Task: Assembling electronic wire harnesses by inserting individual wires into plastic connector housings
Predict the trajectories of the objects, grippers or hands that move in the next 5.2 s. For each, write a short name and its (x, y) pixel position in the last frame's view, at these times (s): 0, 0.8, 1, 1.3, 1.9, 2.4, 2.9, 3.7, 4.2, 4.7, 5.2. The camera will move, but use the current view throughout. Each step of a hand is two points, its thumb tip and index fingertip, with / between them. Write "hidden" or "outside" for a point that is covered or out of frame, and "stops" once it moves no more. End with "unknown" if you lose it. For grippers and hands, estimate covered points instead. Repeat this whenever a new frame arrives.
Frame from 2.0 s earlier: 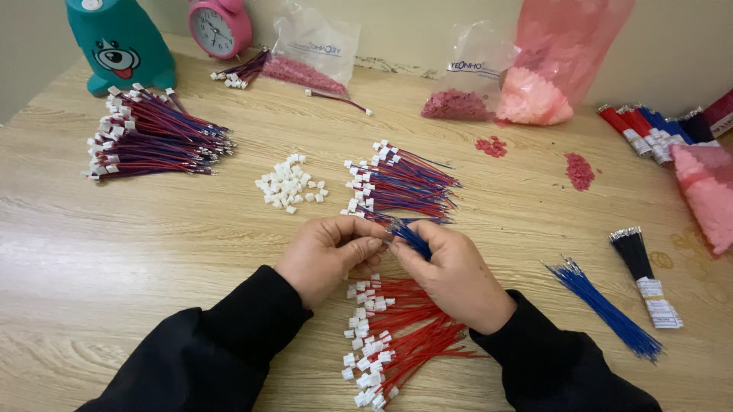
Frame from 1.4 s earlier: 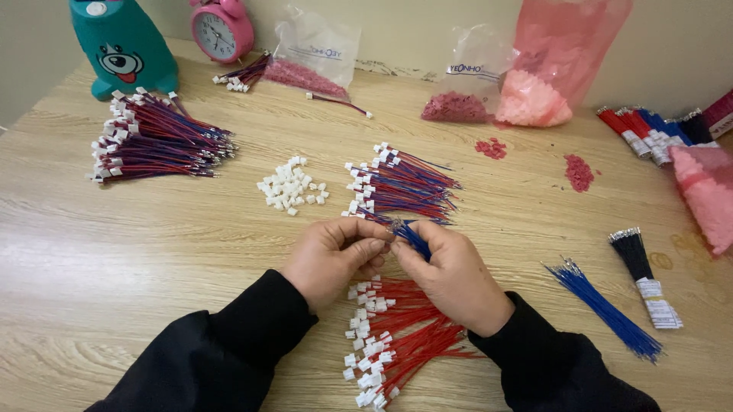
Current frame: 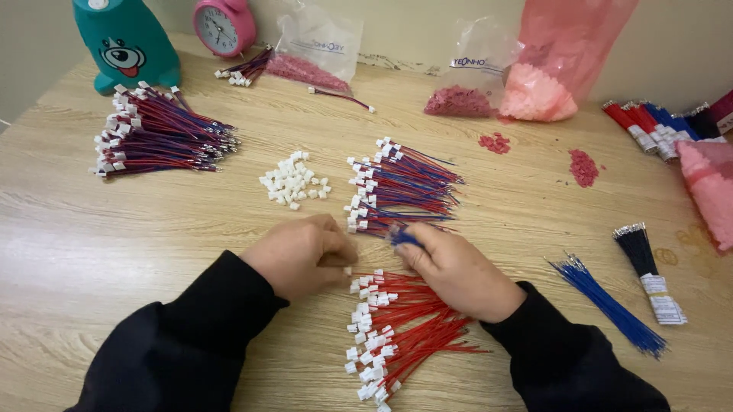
bunch of blue wires: (405, 238) (407, 232) (405, 235) (407, 231) (415, 235) (416, 237) (414, 234) (414, 237) (457, 193) (424, 213) (449, 193)
white connector with red wire: (369, 272) (391, 252) (392, 251) (393, 249) (389, 244) (387, 241) (387, 241) (391, 240) (404, 237) (408, 275) (399, 243)
left hand: (348, 278)/(351, 261) (378, 250)/(383, 240) (383, 248)/(387, 239) (383, 244)/(385, 238) (380, 244)/(383, 236) (376, 241)/(382, 225) (376, 239)/(382, 224) (381, 240)/(386, 225) (376, 230)/(380, 216) (387, 282)/(387, 273) (386, 278)/(388, 267)
right hand: (400, 247)/(400, 249) (401, 240)/(403, 257) (399, 242)/(398, 257) (401, 229)/(399, 253) (398, 241)/(395, 243) (400, 246)/(400, 247) (396, 238)/(389, 245) (397, 241)/(391, 248) (443, 197)/(434, 212) (415, 221)/(412, 242) (443, 195)/(431, 214)

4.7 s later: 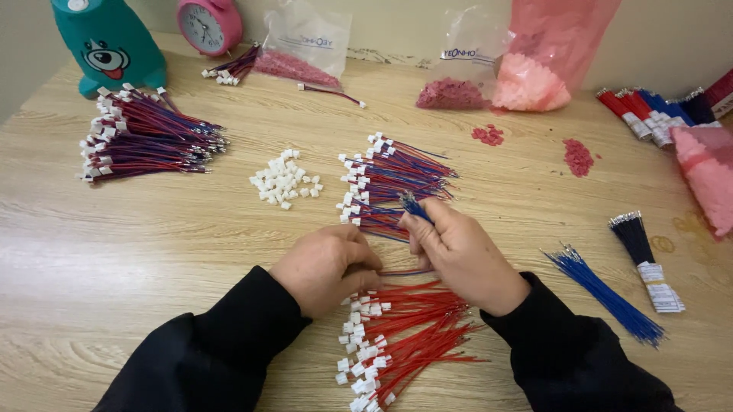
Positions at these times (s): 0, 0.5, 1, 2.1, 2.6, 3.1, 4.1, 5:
bunch of blue wires: (416, 209) (440, 188) (413, 213) (404, 234) (407, 233) (409, 233) (402, 238) (399, 228)
white connector with red wire: (401, 272) (391, 240) (391, 240) hidden hidden hidden hidden hidden
white connector with red wire: hidden hidden (394, 285) (382, 245) (378, 243) (380, 244) (383, 241) (375, 240)
left hand: (381, 280)/(380, 271) (380, 276)/(382, 265) (375, 286)/(374, 276) (375, 244)/(378, 240) (369, 236)/(376, 226) (371, 240)/(377, 227) (379, 239)/(382, 222) (359, 279)/(361, 266)
right hand: (406, 217)/(405, 239) (433, 190)/(422, 209) (410, 216)/(402, 226) (392, 241)/(389, 245) (393, 247)/(392, 247) (399, 246)/(397, 242) (392, 250)/(394, 253) (392, 232)/(393, 244)

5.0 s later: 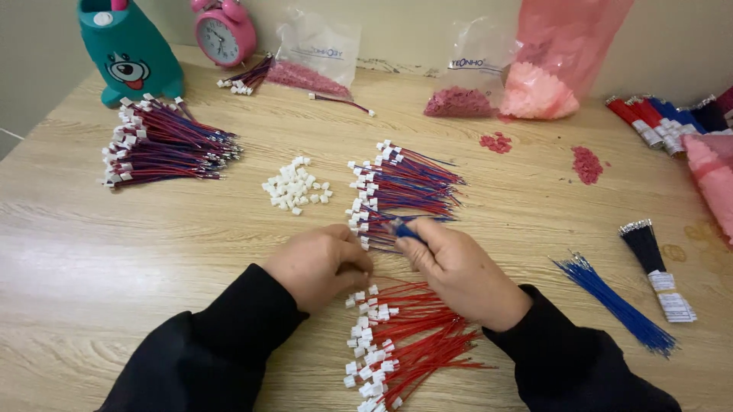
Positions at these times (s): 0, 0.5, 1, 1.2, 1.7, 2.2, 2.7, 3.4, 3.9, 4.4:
bunch of blue wires: (407, 232) (398, 241) (409, 234) (415, 236) (416, 237) (416, 238) (414, 238) (418, 212) (403, 240) (396, 239)
white connector with red wire: (392, 278) (383, 249) (390, 248) (388, 245) (387, 245) (387, 244) (388, 246) (387, 246) (377, 242) hidden
white connector with red wire: hidden hidden hidden hidden hidden hidden hidden hidden (390, 282) (385, 253)
left hand: (368, 282)/(369, 269) (375, 253)/(381, 240) (380, 248)/(379, 243) (377, 243)/(384, 238) (376, 245)/(381, 237) (375, 247)/(380, 229) (383, 252)/(385, 235) (370, 253)/(377, 236) (377, 288)/(379, 280) (374, 249)/(378, 240)
right hand: (400, 236)/(400, 248) (397, 246)/(396, 260) (398, 243)/(393, 249) (403, 244)/(397, 244) (402, 249)/(400, 250) (404, 244)/(399, 250) (401, 250)/(401, 252) (413, 223)/(406, 228) (398, 247)/(396, 257) (395, 248)/(397, 263)

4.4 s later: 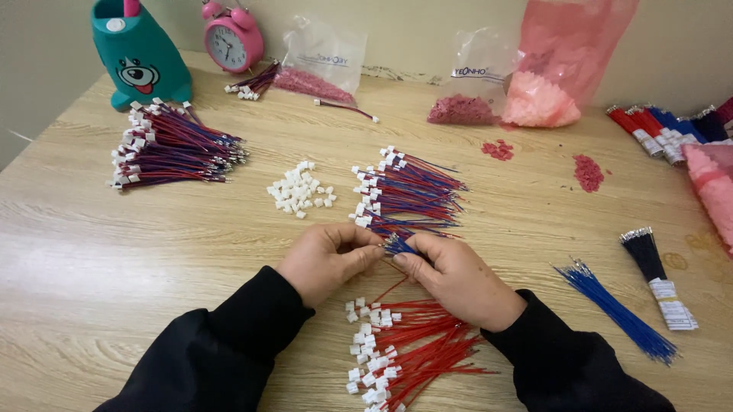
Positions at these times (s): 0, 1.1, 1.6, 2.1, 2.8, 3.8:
bunch of blue wires: (401, 245) (421, 241) (418, 243) (415, 244) (402, 264) (418, 252)
left hand: (378, 254)/(382, 246) (376, 246)/(383, 238) (378, 247)/(385, 240) (382, 248)/(386, 241) (368, 233)/(373, 218) (374, 262)/(377, 254)
right hand: (399, 254)/(401, 268) (409, 246)/(403, 252) (404, 247)/(401, 259) (403, 248)/(409, 261) (400, 267)/(399, 271) (416, 262)/(413, 265)

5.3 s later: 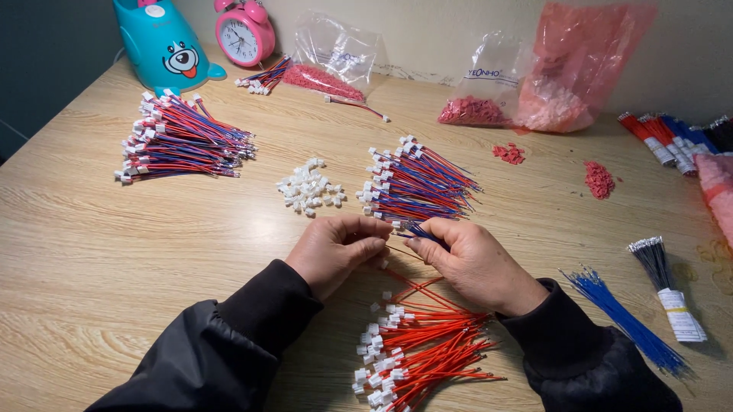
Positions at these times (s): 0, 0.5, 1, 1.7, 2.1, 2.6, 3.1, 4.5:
bunch of blue wires: (424, 233) (425, 234) (427, 233) (424, 233) (418, 233) (447, 201) (418, 229) (427, 231)
white connector with red wire: (401, 252) (401, 250) (394, 239) (394, 239) (396, 238) (410, 230) hidden hidden
white connector with red wire: hidden hidden hidden hidden hidden (404, 278) (409, 280) (409, 254)
left hand: (385, 245)/(393, 230) (395, 244)/(395, 234) (386, 236)/(389, 214) (387, 235)/(388, 216) (392, 239)/(392, 219) (381, 225)/(383, 205) (386, 263)/(383, 260) (391, 239)/(393, 232)
right hand: (412, 239)/(410, 249) (408, 235)/(403, 244) (411, 240)/(412, 240) (410, 239)/(412, 240) (406, 244)/(408, 245) (440, 203)/(433, 212) (414, 236)/(416, 251) (409, 235)/(405, 238)

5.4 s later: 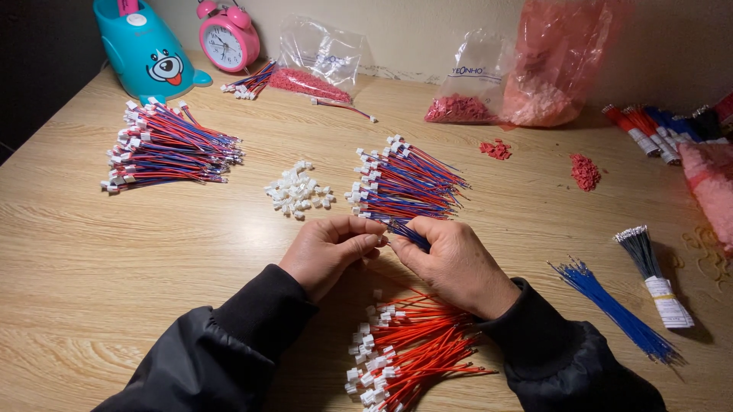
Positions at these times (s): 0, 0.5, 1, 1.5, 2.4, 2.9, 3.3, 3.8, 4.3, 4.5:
bunch of blue wires: (410, 235) (408, 237) (435, 201) (405, 227) (403, 241) (410, 240) (415, 236) (413, 239) (408, 236) (431, 205)
white connector with red wire: hidden hidden (396, 281) (398, 286) (394, 261) (395, 259) (388, 243) (388, 243) (386, 243) (404, 241)
left hand: (379, 238)/(381, 227) (382, 240)/(384, 228) (369, 229)/(378, 216) (364, 271)/(367, 263) (382, 250)/(382, 243) (383, 247)/(384, 241) (374, 241)/(377, 230) (381, 244)/(384, 232) (387, 247)/(383, 223) (375, 229)/(371, 210)
right hand: (400, 238)/(402, 248) (396, 238)/(397, 247) (426, 200)/(421, 214) (404, 231)/(405, 240) (396, 246)/(392, 252) (397, 245)/(394, 244) (401, 242)/(399, 243) (400, 243)/(400, 246) (397, 242)/(395, 247) (418, 211)/(414, 220)

